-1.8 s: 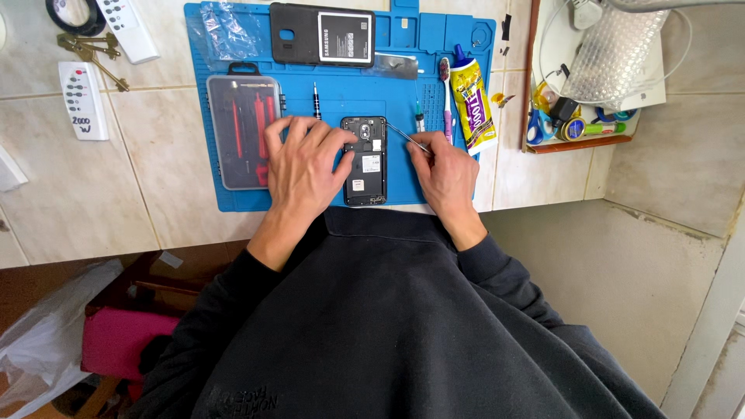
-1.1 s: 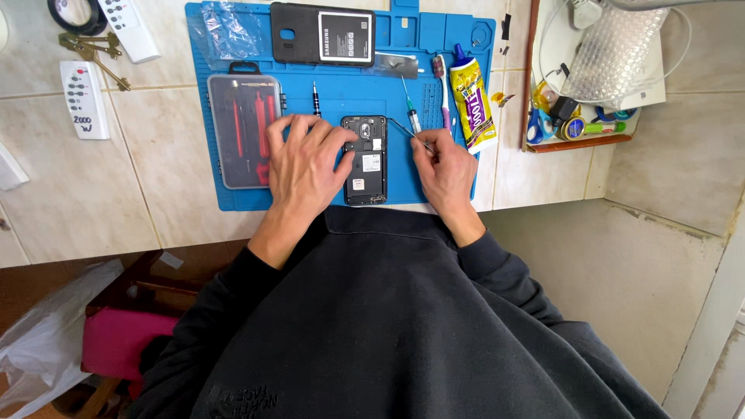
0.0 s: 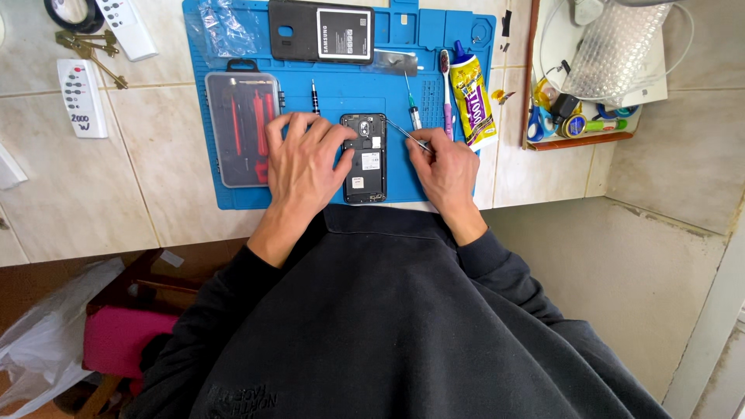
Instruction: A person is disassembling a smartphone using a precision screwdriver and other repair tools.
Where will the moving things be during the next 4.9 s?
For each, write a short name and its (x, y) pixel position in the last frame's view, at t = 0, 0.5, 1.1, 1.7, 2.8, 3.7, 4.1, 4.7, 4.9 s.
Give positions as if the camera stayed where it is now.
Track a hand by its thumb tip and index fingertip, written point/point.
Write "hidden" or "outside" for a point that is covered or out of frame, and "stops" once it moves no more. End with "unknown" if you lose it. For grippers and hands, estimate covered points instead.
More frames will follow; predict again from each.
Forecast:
metal curved tweezers: (412, 139) (411, 139) (415, 134) (415, 135) (417, 130) (391, 84) stops
red and black precision screwdriver: (314, 102) (314, 102) (314, 102) (314, 102) (314, 102) (360, 141) (441, 117) (426, 113) (425, 115)
left hand: (350, 148)/(350, 137) (348, 147)/(351, 137) (349, 149)/(352, 138) (348, 148)/(352, 137) (349, 150)/(352, 137) (346, 141)/(354, 133) (360, 135)/(366, 108) (352, 144)/(357, 121) (352, 143)/(357, 120)
right hand: (413, 142)/(416, 138) (413, 141)/(415, 141) (420, 136)/(420, 136) (418, 140)/(420, 137) (423, 136)/(422, 135) (390, 159)/(404, 119) (442, 116)/(453, 104) (427, 109)/(443, 103) (425, 111)/(441, 105)

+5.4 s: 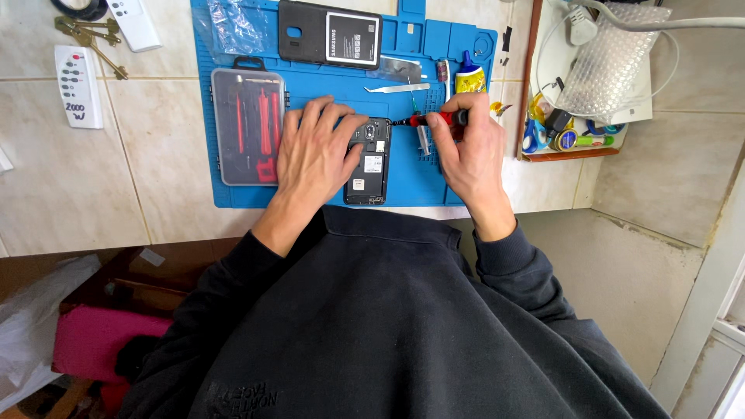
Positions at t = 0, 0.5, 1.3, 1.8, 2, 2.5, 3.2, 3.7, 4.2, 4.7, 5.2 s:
metal curved tweezers: (399, 88) (399, 88) (399, 88) (399, 88) (399, 88) (399, 88) (399, 88) (399, 88) (392, 89) (433, 106) (404, 143)
red and black precision screwdriver: (433, 120) (433, 119) (422, 124) (422, 126) (425, 124) (428, 124) (444, 122) (373, 126) (351, 134) stops
left hand: (357, 145)/(363, 122) (357, 144)/(363, 122) (357, 144)/(364, 121) (357, 143)/(363, 121) (356, 143)/(363, 122) (356, 143)/(363, 121) (357, 143)/(363, 122) (371, 137)/(373, 128) (354, 142)/(347, 128) (355, 138)/(349, 128) (357, 136)/(351, 127)
right hand: (434, 114)/(450, 110) (434, 113)/(450, 110) (408, 123)/(417, 120) (413, 136)/(418, 112) (416, 131)/(421, 111) (425, 133)/(426, 116) (435, 122)/(442, 119) (367, 167)/(379, 151) (403, 96)/(408, 86) (435, 114)/(429, 111) (408, 150)/(410, 146)

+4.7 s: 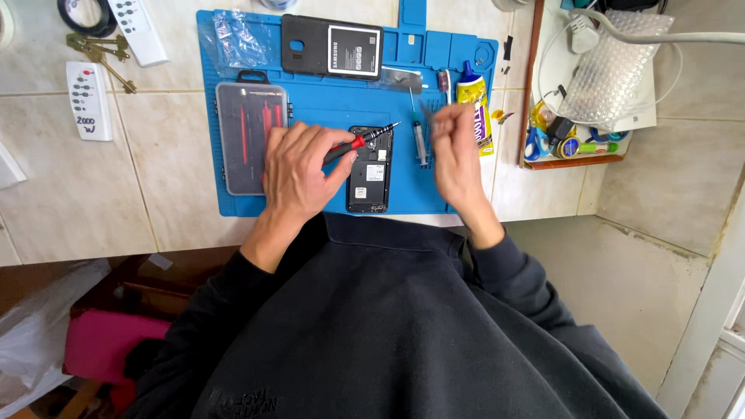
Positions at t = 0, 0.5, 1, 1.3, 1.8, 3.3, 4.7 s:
metal curved tweezers: (433, 116) (406, 152) (405, 151) (406, 152) (408, 153) (410, 154) (451, 130)
red and black precision screwdriver: (353, 144) (355, 144) (355, 144) (356, 144) (357, 144) (354, 145) (338, 137)
syringe with green needle: (419, 140) (419, 140) (419, 140) (419, 140) (419, 140) (419, 140) (438, 130)
left hand: (356, 150)/(350, 140) (358, 148)/(352, 139) (359, 148)/(353, 140) (360, 148)/(354, 141) (360, 147)/(354, 140) (355, 150)/(354, 142) (344, 147)/(333, 132)
right hand: (436, 125)/(429, 122) (409, 159)/(412, 155) (409, 160)/(412, 158) (409, 159)/(412, 159) (409, 159)/(411, 154) (412, 159)/(414, 156) (436, 139)/(453, 131)

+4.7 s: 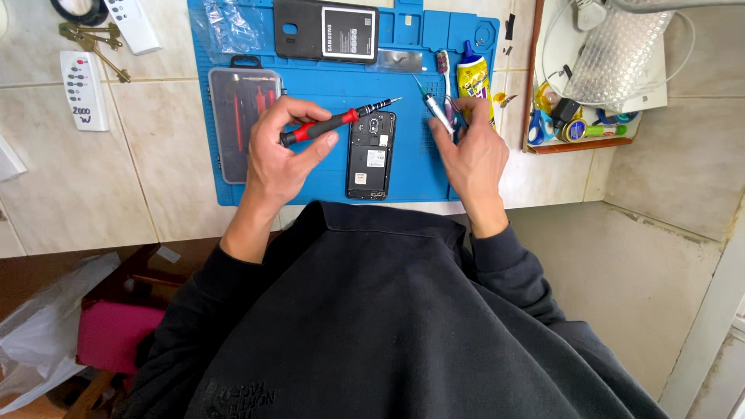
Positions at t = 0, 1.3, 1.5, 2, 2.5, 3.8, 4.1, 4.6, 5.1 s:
metal curved tweezers: (452, 114) (411, 146) (411, 146) (411, 146) (411, 146) (411, 146) (411, 146) (411, 146) (407, 135)
red and black precision screwdriver: (334, 122) (432, 111) (430, 112) (429, 115) (416, 110) (412, 158) (401, 163) (424, 147) (423, 106)
syringe with green needle: (436, 113) (408, 109) stops
left hand: (340, 132)/(328, 117) (355, 133)/(361, 110) (355, 133)/(360, 111) (356, 131)/(360, 110) (357, 128)/(357, 106) (354, 129)/(360, 111) stops
right hand: (436, 124)/(454, 115) (442, 104)/(453, 100) (439, 103)/(450, 99) (428, 115)/(432, 106) (398, 118)/(419, 104) (434, 148)/(451, 128) (394, 181)/(417, 170) (417, 156)/(431, 146) (415, 141)/(423, 138)

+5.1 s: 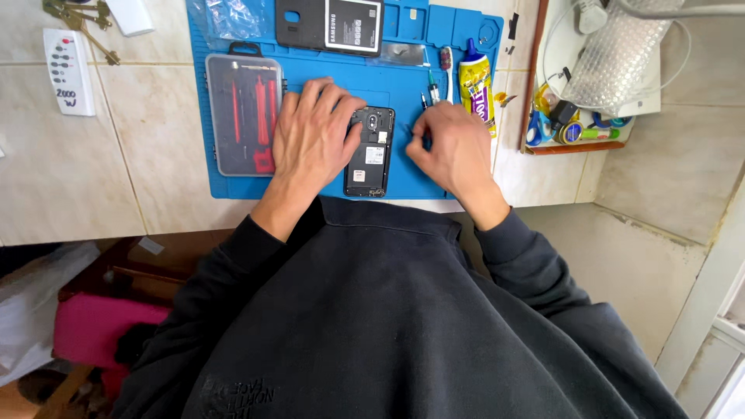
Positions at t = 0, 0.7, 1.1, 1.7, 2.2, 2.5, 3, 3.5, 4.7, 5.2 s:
metal curved tweezers: (413, 132) (415, 121) (417, 124) (411, 122) (413, 120) (420, 113) hidden hidden (408, 111) (408, 111)
clear plastic tool case: (244, 115) (244, 115) (244, 115) (244, 115) (244, 115) (244, 115) (244, 115) (244, 115) (248, 116) (267, 120)
left hand: (355, 123)/(359, 106) (358, 119)/(358, 104) (359, 119)/(358, 104) (359, 119)/(359, 104) (359, 120)/(360, 106) (359, 121)/(359, 106) (359, 122)/(358, 104) (358, 122)/(356, 105) (258, 129)/(210, 72) (242, 119)/(227, 94)
right hand: (415, 137)/(423, 135) (411, 124)/(418, 122) (413, 125)/(417, 121) (412, 125)/(417, 125) (418, 125)/(422, 129) (419, 115)/(424, 111) (395, 108)/(392, 100) (396, 111)/(390, 90) (342, 136)/(340, 107) (292, 125)/(308, 90)

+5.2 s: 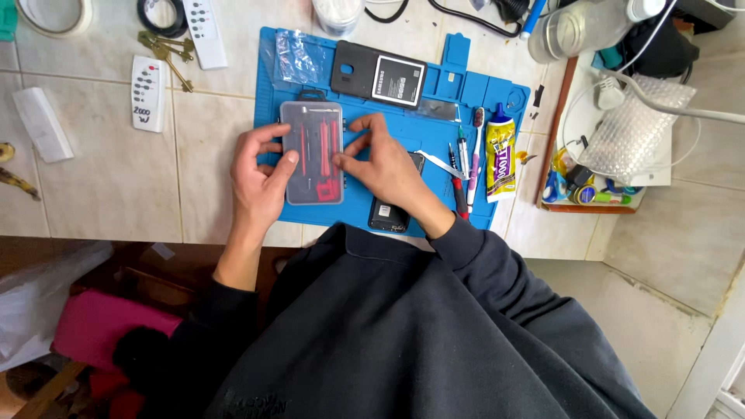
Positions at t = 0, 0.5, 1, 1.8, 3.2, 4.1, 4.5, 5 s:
clear plastic tool case: (312, 152) (325, 156) (326, 149) (330, 154) (333, 151) (334, 153) (327, 151) (327, 151)
small red magnetizer block: (328, 190) (328, 190) hidden hidden (438, 132) (438, 126) (430, 144) (428, 139)
left hand: (292, 150)/(284, 127) (308, 149)/(303, 130) (347, 172)/(306, 108) (337, 170)/(301, 103) (369, 177)/(362, 121) (362, 170)/(363, 117) (404, 163)/(392, 130) (407, 139)/(405, 132)
right hand: (335, 159)/(352, 130) (343, 164)/(359, 140) (354, 166)/(359, 146) (341, 197)/(343, 196) (431, 131)/(436, 118) (436, 118)/(433, 113) (423, 132)/(419, 131) (438, 137)/(437, 132)

